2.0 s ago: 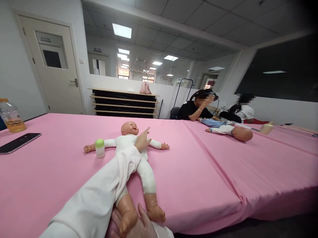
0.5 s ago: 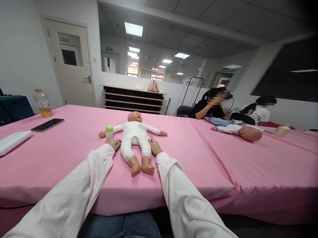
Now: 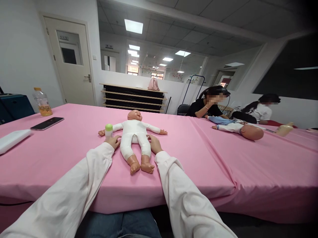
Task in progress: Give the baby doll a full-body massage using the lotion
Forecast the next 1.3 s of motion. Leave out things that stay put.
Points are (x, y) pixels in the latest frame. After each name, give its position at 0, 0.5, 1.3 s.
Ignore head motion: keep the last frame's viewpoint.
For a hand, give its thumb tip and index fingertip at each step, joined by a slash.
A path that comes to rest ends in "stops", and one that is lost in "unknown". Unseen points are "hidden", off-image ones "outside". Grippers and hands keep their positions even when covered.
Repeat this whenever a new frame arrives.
right hand: (146, 141)/(145, 135) (148, 140)/(148, 143) (148, 140)/(147, 139)

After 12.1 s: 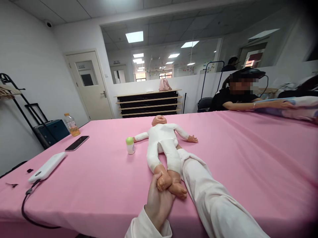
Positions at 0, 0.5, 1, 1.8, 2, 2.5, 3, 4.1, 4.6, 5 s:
small lotion bottle with green cap: (130, 145) (130, 145) (130, 145) (127, 144) (131, 139) (162, 151) (129, 146) (132, 148) stops
left hand: (162, 173)/(161, 188) (164, 177)/(152, 168) (163, 181)/(160, 170) (134, 144)/(124, 142) (137, 142)/(130, 137) (157, 149)/(163, 144) (133, 146)/(122, 141) (169, 160)/(169, 146) (173, 163)/(172, 147) (171, 162)/(172, 148)

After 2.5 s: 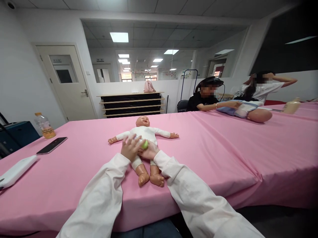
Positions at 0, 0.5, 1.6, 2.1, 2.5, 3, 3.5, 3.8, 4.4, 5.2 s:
small lotion bottle with green cap: (141, 145) (111, 143) (114, 145) stops
left hand: (136, 143)/(142, 139) (115, 143)/(104, 139) (146, 151)/(147, 140) (149, 153)/(149, 140) (148, 153)/(149, 141) (138, 123)/(136, 121) (142, 113)/(138, 113) (140, 116)/(138, 116) stops
right hand: (145, 140)/(136, 141) (145, 140)/(136, 142) (149, 133)/(133, 135) unknown

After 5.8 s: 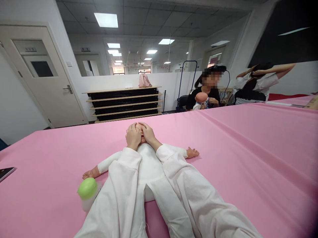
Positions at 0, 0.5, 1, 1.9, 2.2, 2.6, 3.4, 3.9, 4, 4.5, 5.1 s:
left hand: (136, 127)/(137, 123) (136, 127)/(137, 123) (138, 127)/(137, 123) (138, 127)/(136, 123) (136, 126)/(136, 123) (136, 127)/(136, 123) (138, 127)/(136, 123) (138, 127)/(136, 122) (138, 127)/(136, 122) (133, 128)/(131, 122) (141, 135)/(135, 126)
right hand: (142, 126)/(138, 123) (143, 126)/(138, 123) (141, 125)/(138, 123) (142, 127)/(138, 123) (142, 125)/(138, 123) (142, 126)/(139, 123) (141, 128)/(138, 123) (141, 127)/(139, 123) (141, 127)/(138, 123) (145, 127)/(139, 123) (143, 137)/(146, 125)

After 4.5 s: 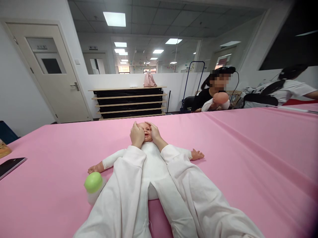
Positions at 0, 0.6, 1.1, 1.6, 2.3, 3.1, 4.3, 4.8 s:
left hand: (138, 127)/(136, 121) (145, 134)/(140, 125) (147, 137)/(139, 126) (146, 136)/(135, 126) (146, 137)/(135, 126) (141, 137)/(134, 124) unknown
right hand: (150, 126)/(144, 123) (147, 136)/(150, 124) (149, 136)/(151, 125) (149, 137)/(151, 126) (149, 137)/(151, 126) (159, 138)/(158, 125) unknown

